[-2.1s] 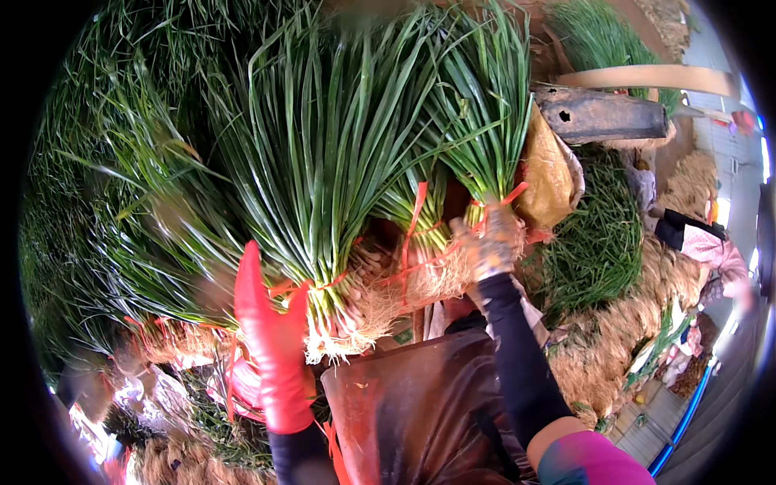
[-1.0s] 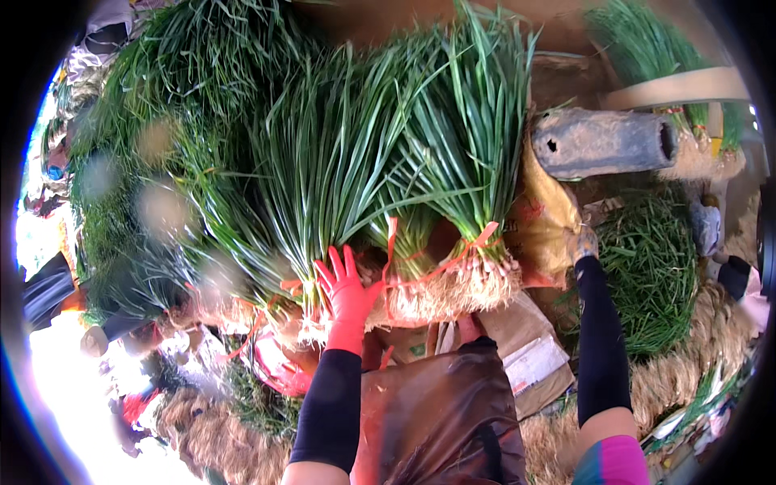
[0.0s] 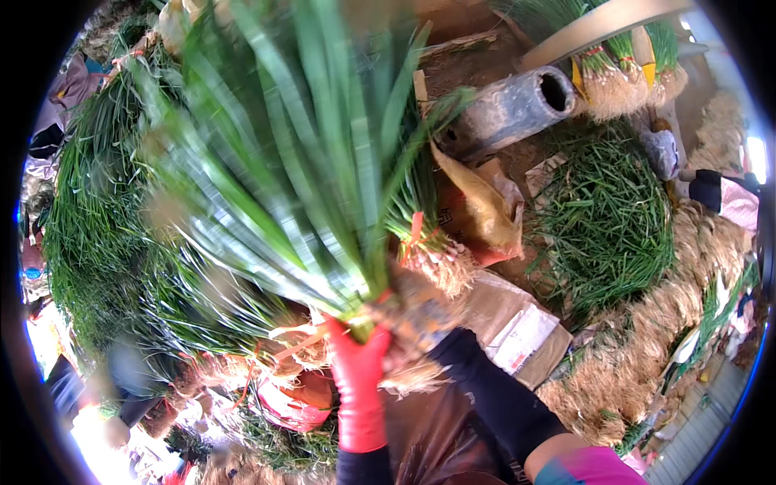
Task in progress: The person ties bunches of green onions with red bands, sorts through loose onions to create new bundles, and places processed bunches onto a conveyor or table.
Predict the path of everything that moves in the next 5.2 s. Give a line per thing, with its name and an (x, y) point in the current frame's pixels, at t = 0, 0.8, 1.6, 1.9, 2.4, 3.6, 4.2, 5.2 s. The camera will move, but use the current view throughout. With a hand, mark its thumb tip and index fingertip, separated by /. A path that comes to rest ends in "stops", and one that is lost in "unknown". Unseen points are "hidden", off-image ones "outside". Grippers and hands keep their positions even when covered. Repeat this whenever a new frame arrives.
large tied bunch of green onions: (321, 212) (376, 182) (382, 165) (382, 165) (382, 165) (382, 165) hidden hidden
beige woven sack with a hole: (509, 325) (509, 325) (509, 325) (509, 325) (509, 325) (523, 423) outside (601, 455)
left hand: (380, 327)/(353, 309) (436, 168)/(403, 125) (329, 393)/(322, 388) (367, 412)/(357, 408) (400, 477)/(383, 471) (487, 459)/(483, 443) (554, 482)/(545, 480) (649, 398)/(655, 394)
right hand: (375, 308)/(407, 253) (433, 226)/(449, 183) (420, 475)/(417, 472) (414, 478)/(412, 471) (453, 477)/(447, 471) outside outside (546, 479)/(545, 475)

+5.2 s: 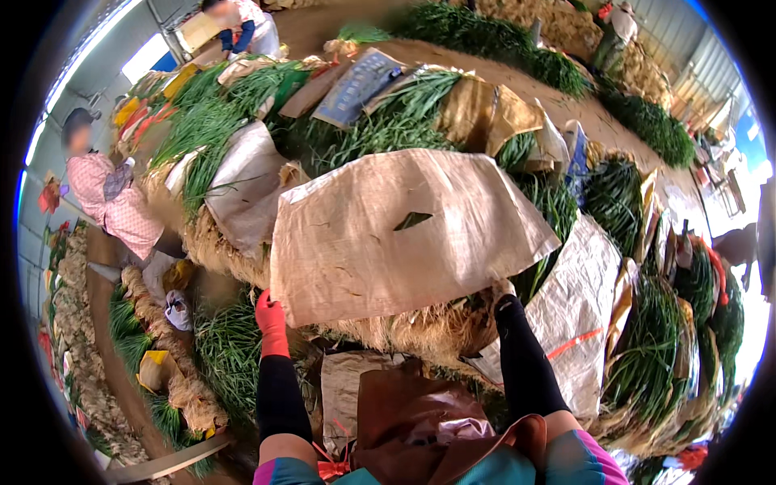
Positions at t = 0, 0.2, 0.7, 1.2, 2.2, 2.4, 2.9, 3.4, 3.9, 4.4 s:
red tying band: (572, 342) (572, 342) (572, 342) (582, 352) (570, 356) (591, 351) (587, 270) (589, 287) stops
small untied bunch of green onions: hidden hidden hidden hidden hidden hidden (637, 350) (625, 374) (605, 402) (611, 357)
left hand: (277, 302)/(270, 288) (284, 314)/(277, 304) (352, 427)/(346, 437) (383, 348)/(376, 354) (531, 369)/(525, 375) (518, 367)/(511, 375) (533, 313)/(532, 298) (595, 390)/(591, 391) (581, 411)/(573, 412) (599, 382)/(602, 380)
right hand: (491, 275)/(486, 277) (496, 260)/(495, 260) (490, 345)/(479, 346) (536, 358)/(548, 360) (575, 322)/(566, 315) (642, 308)/(634, 303) (607, 350)/(603, 350) (590, 404)/(593, 395) (595, 411)/(586, 412) (585, 397)/(583, 400)

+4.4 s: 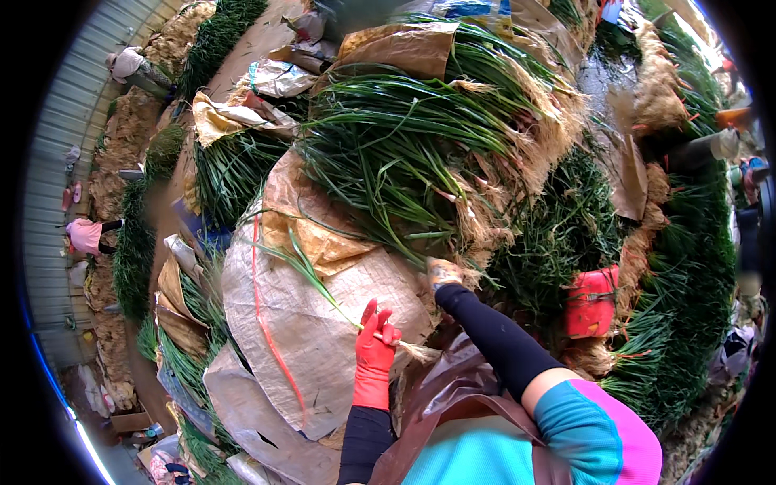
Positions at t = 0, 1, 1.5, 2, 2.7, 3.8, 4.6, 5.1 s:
small untied bunch of green onions: (333, 303) (373, 299) (403, 302) (382, 290) (397, 294) (421, 281) (373, 287) (408, 284)
left hand: (369, 317)/(372, 304) (418, 325)/(417, 325) (435, 328)/(440, 330) (419, 308)/(423, 306) (431, 325)/(438, 328) (454, 310)/(462, 310) (394, 319)/(405, 308) (433, 310)/(451, 305)
right hand: (422, 275)/(431, 270) (396, 289)/(404, 277) (451, 331)/(448, 325) (453, 287)/(455, 281) (433, 302)/(436, 304) (468, 332)/(469, 342) (508, 275)/(516, 268) (474, 336)/(471, 333)

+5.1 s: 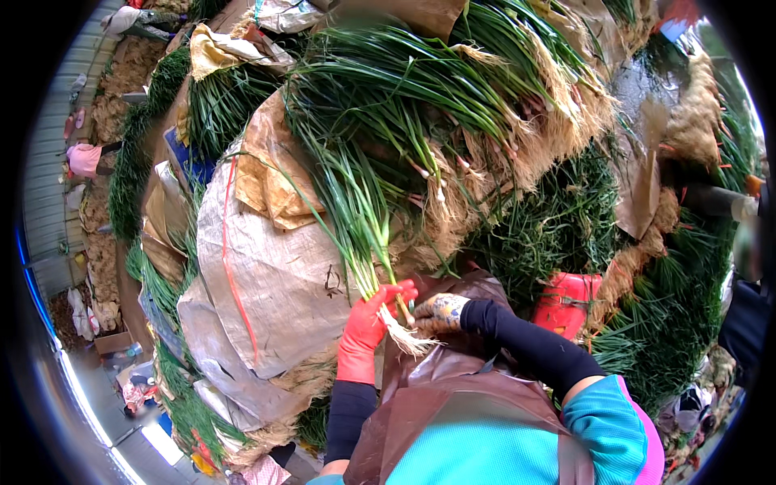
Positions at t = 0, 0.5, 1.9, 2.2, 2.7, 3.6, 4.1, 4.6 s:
small untied bunch of green onions: (361, 255) (336, 261) (323, 267) (327, 270) (321, 282) (327, 264) (323, 264) (342, 270)
left hand: (381, 287)/(401, 287) (358, 298)/(374, 296) (348, 312)/(370, 299) (359, 320)/(378, 310) (353, 331)/(371, 329) (358, 294)/(371, 291) (346, 314)/(355, 297) (372, 316)/(384, 313)
right hand: (418, 323)/(418, 317) (411, 277)/(407, 267) (381, 264)/(364, 234) (357, 287)/(354, 271) (364, 307)/(357, 299) (395, 290)/(403, 290) (422, 228)/(429, 229) (392, 282)/(389, 265)

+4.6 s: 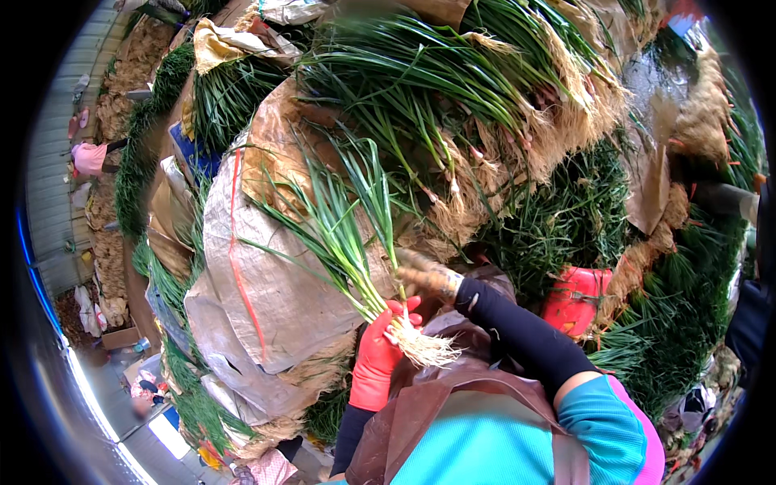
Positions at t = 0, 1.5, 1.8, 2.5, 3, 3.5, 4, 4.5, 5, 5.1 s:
small untied bunch of green onions: (352, 264) (328, 261) (296, 251) (364, 257) (378, 247) (377, 254) (379, 254) (389, 254) (375, 259) (367, 252)
left hand: (383, 312)/(395, 308) (361, 302)/(373, 299) (321, 318)/(331, 306) (404, 311)/(413, 302) (427, 309)/(429, 307) (424, 314)/(429, 311) (428, 313)/(429, 311) (433, 314)/(433, 313) (416, 314)/(420, 309) (411, 310)/(416, 304)
right hand: (404, 276)/(400, 259) (394, 224)/(392, 205) (350, 210)/(341, 186) (408, 259)/(417, 261) (399, 241)/(398, 238) (419, 266)/(419, 270) (408, 275)/(416, 281) (412, 227)/(412, 226) (445, 294)/(446, 294) (483, 280)/(489, 273)

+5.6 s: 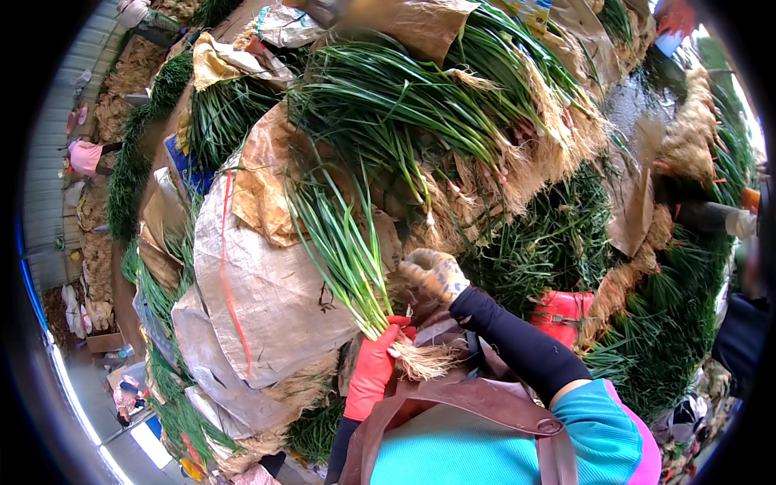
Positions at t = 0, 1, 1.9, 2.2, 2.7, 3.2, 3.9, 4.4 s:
small untied bunch of green onions: (355, 274) (359, 242) (343, 244) (349, 236) (332, 242) (313, 242) (356, 230) (345, 252)
left hand: (397, 326)/(405, 321) (392, 276)/(396, 268) (358, 299)/(366, 267) (368, 274)/(378, 267) (345, 303)/(357, 295) (335, 300)/(341, 268) (383, 286)/(392, 278) (373, 307)/(383, 298)
right hand: (395, 272)/(402, 272) (420, 259)/(422, 250) (400, 246)/(408, 236) (399, 292)/(397, 287) (398, 287)/(386, 292) (411, 170)/(420, 174) (420, 222)/(413, 236) (383, 242)/(382, 248)

